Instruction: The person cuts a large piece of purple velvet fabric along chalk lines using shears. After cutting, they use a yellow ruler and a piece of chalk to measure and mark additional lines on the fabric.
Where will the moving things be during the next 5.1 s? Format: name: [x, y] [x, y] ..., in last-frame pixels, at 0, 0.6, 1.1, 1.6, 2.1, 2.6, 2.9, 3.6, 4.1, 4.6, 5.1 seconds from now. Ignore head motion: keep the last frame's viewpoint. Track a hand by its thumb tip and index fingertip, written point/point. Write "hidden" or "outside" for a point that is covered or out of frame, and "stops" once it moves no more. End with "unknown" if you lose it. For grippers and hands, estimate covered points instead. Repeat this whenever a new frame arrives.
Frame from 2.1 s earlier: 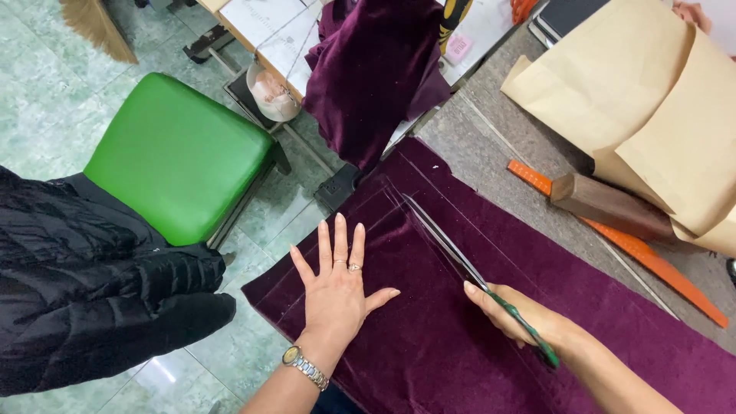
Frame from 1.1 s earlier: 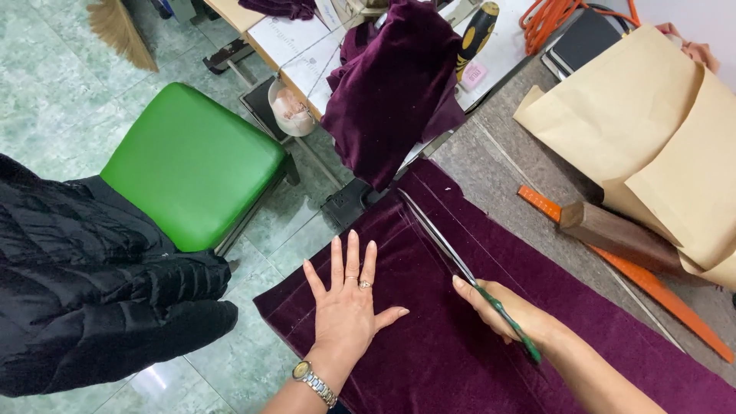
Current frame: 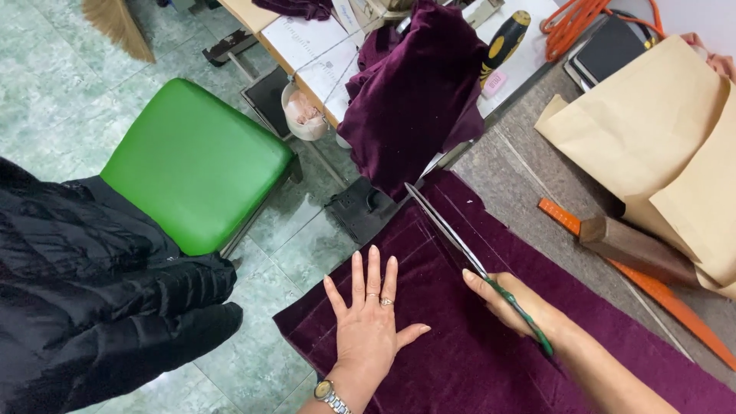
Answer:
green-handled shears: [483, 273] [516, 284] [467, 385] outside outside outside outside [229, 410] [230, 403] [225, 406] [236, 393]
left hand: [430, 328]/[392, 257] [342, 236]/[336, 234] [339, 241]/[334, 262] [294, 264]/[307, 288] [264, 307]/[283, 297] [277, 300]/[292, 289] [283, 297]/[297, 286] [295, 292]/[293, 298] [298, 305]/[292, 309] stops
right hand: [462, 273]/[497, 299] [498, 290]/[504, 305] [437, 384]/[440, 390] [324, 410]/outside outside outside outside [227, 402]/[193, 413] [230, 394]/[196, 405] [223, 387]/outside [239, 378]/[200, 404]

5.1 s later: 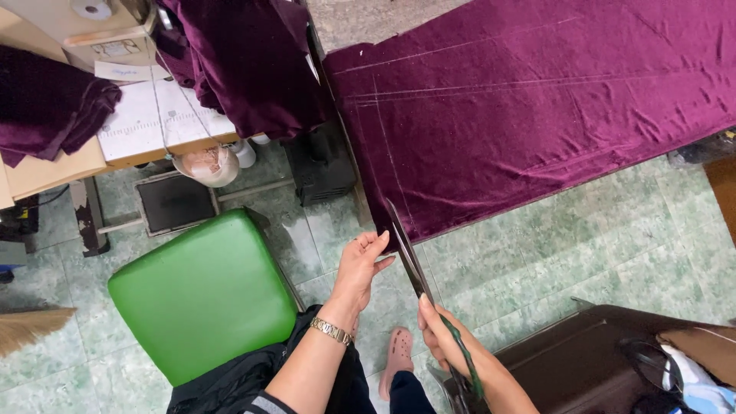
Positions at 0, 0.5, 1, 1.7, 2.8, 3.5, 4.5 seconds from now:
green-handled shears: [429, 301] [425, 290] [426, 282] [418, 267] [402, 235] [397, 224] [384, 195]
narrow purple velvet strip: [377, 216] [378, 213] [380, 214] [377, 209] [371, 202] [367, 196] [367, 195]
right hand: [420, 295]/[424, 331] [410, 282]/[424, 311] [411, 275]/[423, 309] [400, 256]/[420, 287] [388, 222]/[397, 263] [383, 211]/[395, 251] [367, 180]/[380, 220]

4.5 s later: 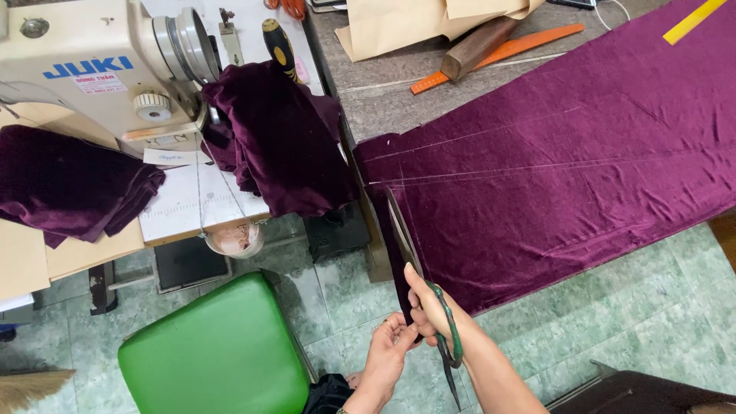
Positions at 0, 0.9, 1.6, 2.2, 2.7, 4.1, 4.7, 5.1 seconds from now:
green-handled shears: [420, 278] [417, 267] [574, 320] [728, 243] [674, 212] [513, 205] [509, 187] [506, 176]
narrow purple velvet strip: [397, 270] [396, 287] [466, 307] outside hidden hidden hidden hidden
small purple velvet scrap: hidden hidden hidden hidden [467, 142] [436, 134] [432, 145] [429, 143]
left hand: [417, 321]/[413, 328] [416, 324]/[414, 327] [479, 320]/[479, 317] outside/[735, 234] [447, 122]/[434, 113] [415, 121]/[408, 118] [409, 138]/[404, 134] [405, 142]/[401, 139]
right hand: [403, 264]/[416, 303] [403, 257]/[419, 291] [549, 356]/[568, 365] [702, 260]/[722, 267] [647, 222]/[672, 228] [520, 188]/[502, 230] [509, 161]/[510, 205] [507, 156]/[513, 198]

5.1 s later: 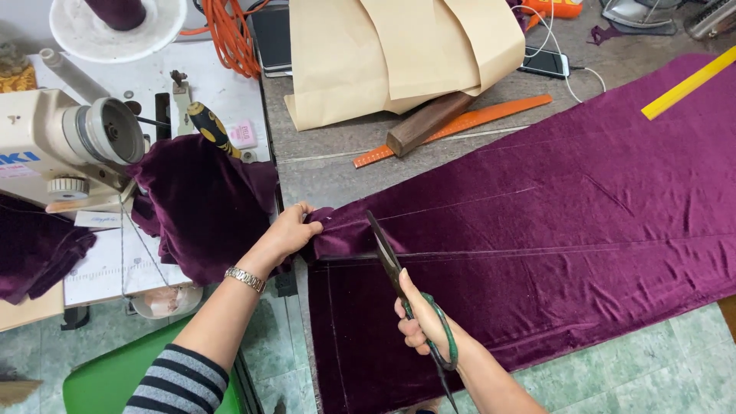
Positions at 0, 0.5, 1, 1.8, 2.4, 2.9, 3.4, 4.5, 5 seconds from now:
green-handled shears: [401, 289] [395, 270] [414, 270] [728, 273] outside outside outside [735, 99] [722, 100]
small purple velvet scrap: [340, 233] [343, 233] [319, 229] [626, 292] [703, 258] [638, 26] [629, 37] stops
left hand: [320, 226]/[317, 223] [322, 229]/[322, 227] [327, 203]/[315, 219] outside outside outside/[711, 27] [717, 121]/[702, 99] outside outside/[717, 256]
right hand: [403, 268]/[406, 312] [396, 248]/[395, 294] [412, 259]/[419, 297] [716, 276]/[717, 291] outside outside outside outside/[733, 96] outside/[723, 96]

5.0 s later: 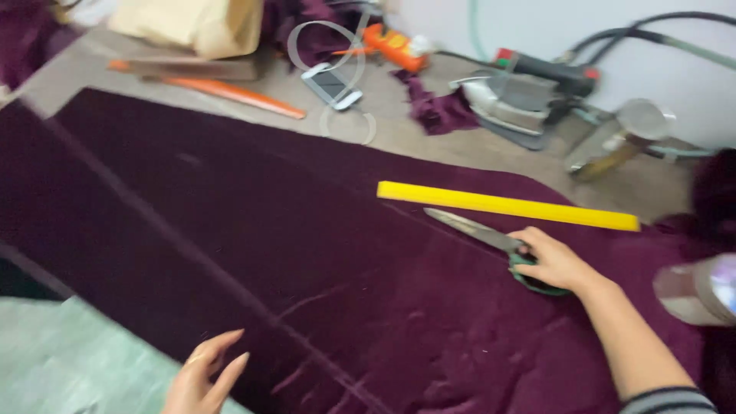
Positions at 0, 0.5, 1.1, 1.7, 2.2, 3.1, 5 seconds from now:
green-handled shears: [506, 244] [493, 233] stops
yellow ruler: [508, 207] [508, 207] [506, 203] [472, 192] [392, 221] [457, 360] hidden
white tailor's chalk: [662, 384] [662, 384] [671, 385] outside outside outside [459, 357]
large purple velvet fabric: [322, 265] [322, 265] [322, 265] [322, 265] [322, 265] [403, 274] [279, 187]
right hand: [515, 269]/[507, 239] [642, 315]/[638, 309] [655, 387]/[681, 386] [686, 413]/outside outside outside [457, 353]/[454, 357]

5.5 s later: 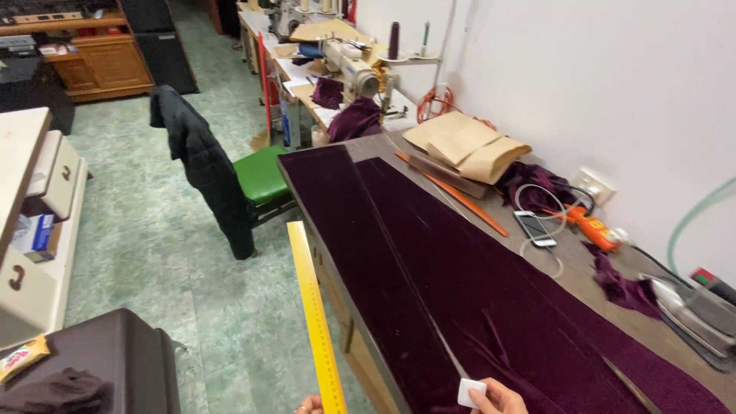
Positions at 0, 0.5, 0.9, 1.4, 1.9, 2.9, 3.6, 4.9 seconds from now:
yellow ruler: hidden [270, 273] [279, 215] [332, 170] [388, 179] [358, 180] [350, 189] [359, 198]
white tailor's chalk: [471, 393] [359, 290] [316, 211] [332, 176] [384, 188] [356, 186] [388, 255] [397, 285]
large purple velvet fabric: [477, 299] [477, 299] [477, 299] [477, 299] [426, 243] [415, 193] stops
right hand: [469, 390]/[466, 396] [356, 289]/[356, 295] [315, 210]/[315, 214] [332, 174]/[334, 181] [386, 187]/[384, 191] [356, 184]/[356, 186] [389, 252]/[389, 257] [402, 284]/[398, 286]

